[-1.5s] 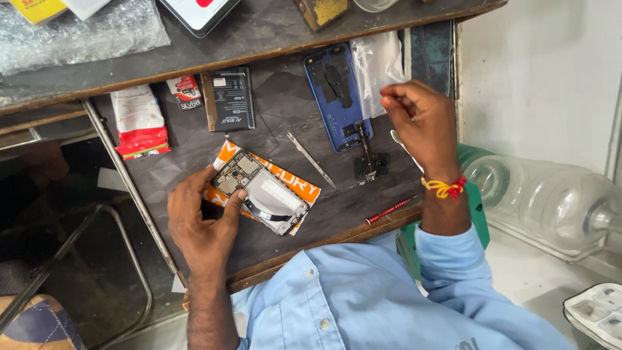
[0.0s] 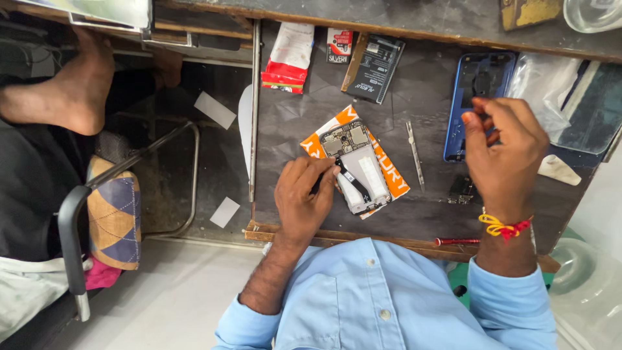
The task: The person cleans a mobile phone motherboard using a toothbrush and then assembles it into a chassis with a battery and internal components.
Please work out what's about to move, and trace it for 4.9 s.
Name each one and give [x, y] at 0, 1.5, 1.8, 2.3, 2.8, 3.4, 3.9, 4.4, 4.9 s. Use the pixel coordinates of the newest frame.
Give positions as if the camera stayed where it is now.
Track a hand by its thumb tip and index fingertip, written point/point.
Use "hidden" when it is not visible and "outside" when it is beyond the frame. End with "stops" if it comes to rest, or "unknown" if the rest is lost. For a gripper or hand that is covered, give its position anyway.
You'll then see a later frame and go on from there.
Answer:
black plastic motherboard cover: [481, 86] hidden hidden [463, 85] [476, 64] [464, 52] [455, 62] [443, 76] [431, 87]
left hand: [336, 168]/[332, 159] [337, 193]/[327, 195] [338, 211]/[331, 204] [327, 157]/[321, 148] [334, 150]/[320, 140] [329, 146]/[316, 131] [328, 138]/[314, 124] [314, 132]/[296, 120] [299, 122]/[291, 122]
right hand: [470, 116]/[478, 106] [471, 130]/[477, 128] [466, 123]/[475, 118] [455, 74]/[475, 60] [469, 58]/[485, 45] [459, 52]/[474, 37] [446, 39]/[480, 14] [429, 90]/[452, 64] [414, 94]/[432, 72]

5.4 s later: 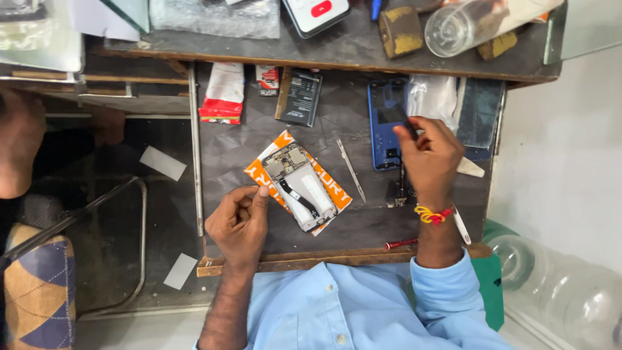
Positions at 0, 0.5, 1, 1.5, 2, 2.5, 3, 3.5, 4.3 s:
black plastic motherboard cover: [409, 129] [391, 123] stops
left hand: [264, 187]/[256, 189] [270, 189]/[262, 190] [270, 188]/[262, 190] [282, 189]/[273, 177] [278, 187]/[268, 180] stops
right hand: [398, 130]/[412, 121] [381, 128]/[398, 120] [393, 131]/[406, 118] [422, 153]/[424, 143] [406, 140]/[391, 105] [406, 146]/[400, 116] [416, 209]/[421, 181] [417, 209]/[425, 183] [418, 204]/[420, 193]

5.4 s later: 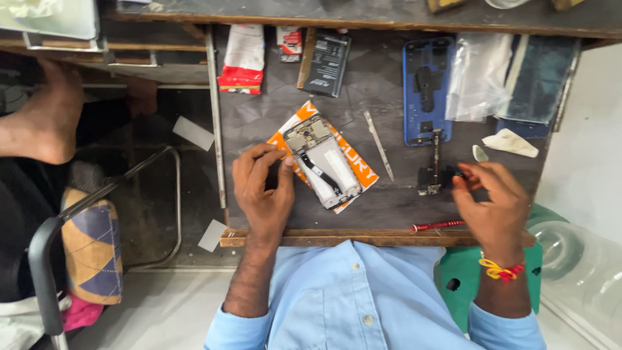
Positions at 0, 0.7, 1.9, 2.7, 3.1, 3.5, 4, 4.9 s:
opened phone chassis with black ribbon cable: [323, 162] [327, 166] [330, 168] [325, 174] [317, 191] [340, 165] [351, 168] [344, 176]
phone motherboard: [307, 134] [313, 135] [318, 135] [309, 143] [293, 159] [287, 162] [272, 172] [284, 169]
small black camera module: [458, 175] [368, 188] hidden hidden hidden hidden hidden hidden
left hand: [291, 157]/[282, 153] [320, 148]/[304, 122] [327, 149]/[319, 111] [327, 155]/[309, 128] [248, 141]/[288, 116] [238, 144]/[281, 120] [205, 161]/[270, 123] [251, 148]/[288, 124]
right hand: [459, 177]/[464, 162] [365, 192]/[363, 180] [350, 189]/[360, 177] [344, 194]/[350, 196] [331, 215]/[338, 215] [355, 194]/[367, 194] [377, 183]/[382, 178] [363, 196]/[374, 198]

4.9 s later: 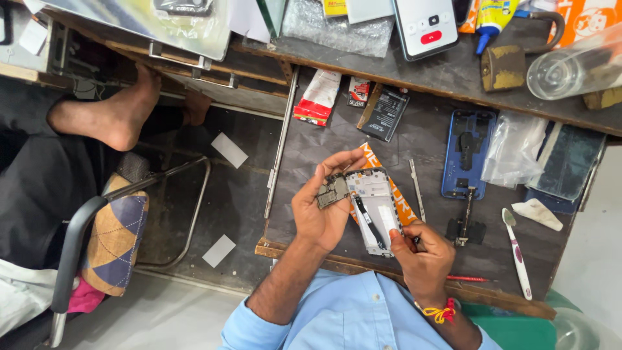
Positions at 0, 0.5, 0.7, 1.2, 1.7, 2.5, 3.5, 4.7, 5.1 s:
opened phone chassis with black ribbon cable: [375, 211] [367, 213] [368, 213] [367, 213] [360, 212] [359, 200] [358, 188] [361, 198] [360, 198]
phone motherboard: [331, 191] [333, 196] [335, 197] [343, 197] [346, 181] [350, 172] stops
left hand: [315, 166]/[348, 153] [325, 175]/[349, 156] [327, 178]/[349, 157] [346, 177]/[353, 163] [360, 176]/[352, 160] [331, 173]/[334, 154] [340, 194]/[339, 148] [344, 188]/[359, 146] [346, 191]/[354, 148]
right hand: [392, 231]/[401, 234] [384, 235]/[395, 240] [383, 235]/[394, 239] [379, 233]/[388, 238] [375, 230]/[383, 235] [380, 215]/[386, 208] [350, 217]/[359, 204] [364, 230]/[369, 217] [361, 224]/[365, 211]

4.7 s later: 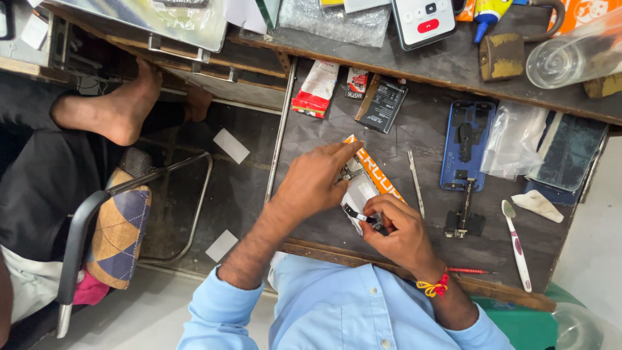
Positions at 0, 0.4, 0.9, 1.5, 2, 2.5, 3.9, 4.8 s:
small black camera module: hidden hidden hidden hidden [399, 205] hidden [386, 197] [386, 197]
left hand: [344, 184]/[358, 142] [345, 187]/[353, 144] [326, 188]/[327, 158] [310, 183]/[313, 209] [302, 193]/[312, 222] [307, 198]/[319, 226] unknown
right hand: [363, 226]/[368, 213] [361, 220]/[364, 208] [358, 218]/[361, 203] [414, 204]/[388, 190] [405, 206]/[404, 196] [384, 201]/[386, 188] [553, 258]/[549, 255] [489, 229]/[494, 222]

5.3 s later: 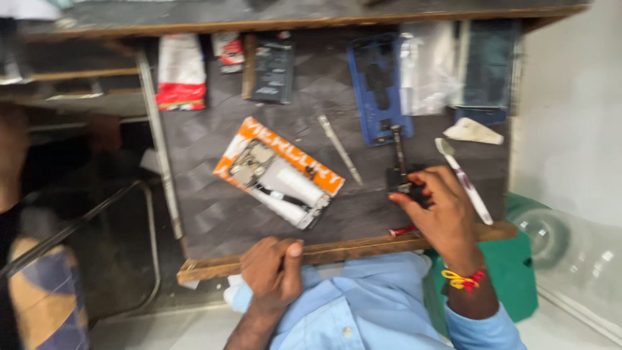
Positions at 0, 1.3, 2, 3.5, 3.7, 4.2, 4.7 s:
charging board with long black flex cable: [400, 162] [371, 189] [369, 195] stops
right hand: [392, 199]/[411, 177] [382, 215]/[387, 205] [309, 127]/[302, 117] [295, 143]/[287, 137] [297, 134]/[290, 128] [304, 130]/[294, 123] [392, 70]/[392, 55]

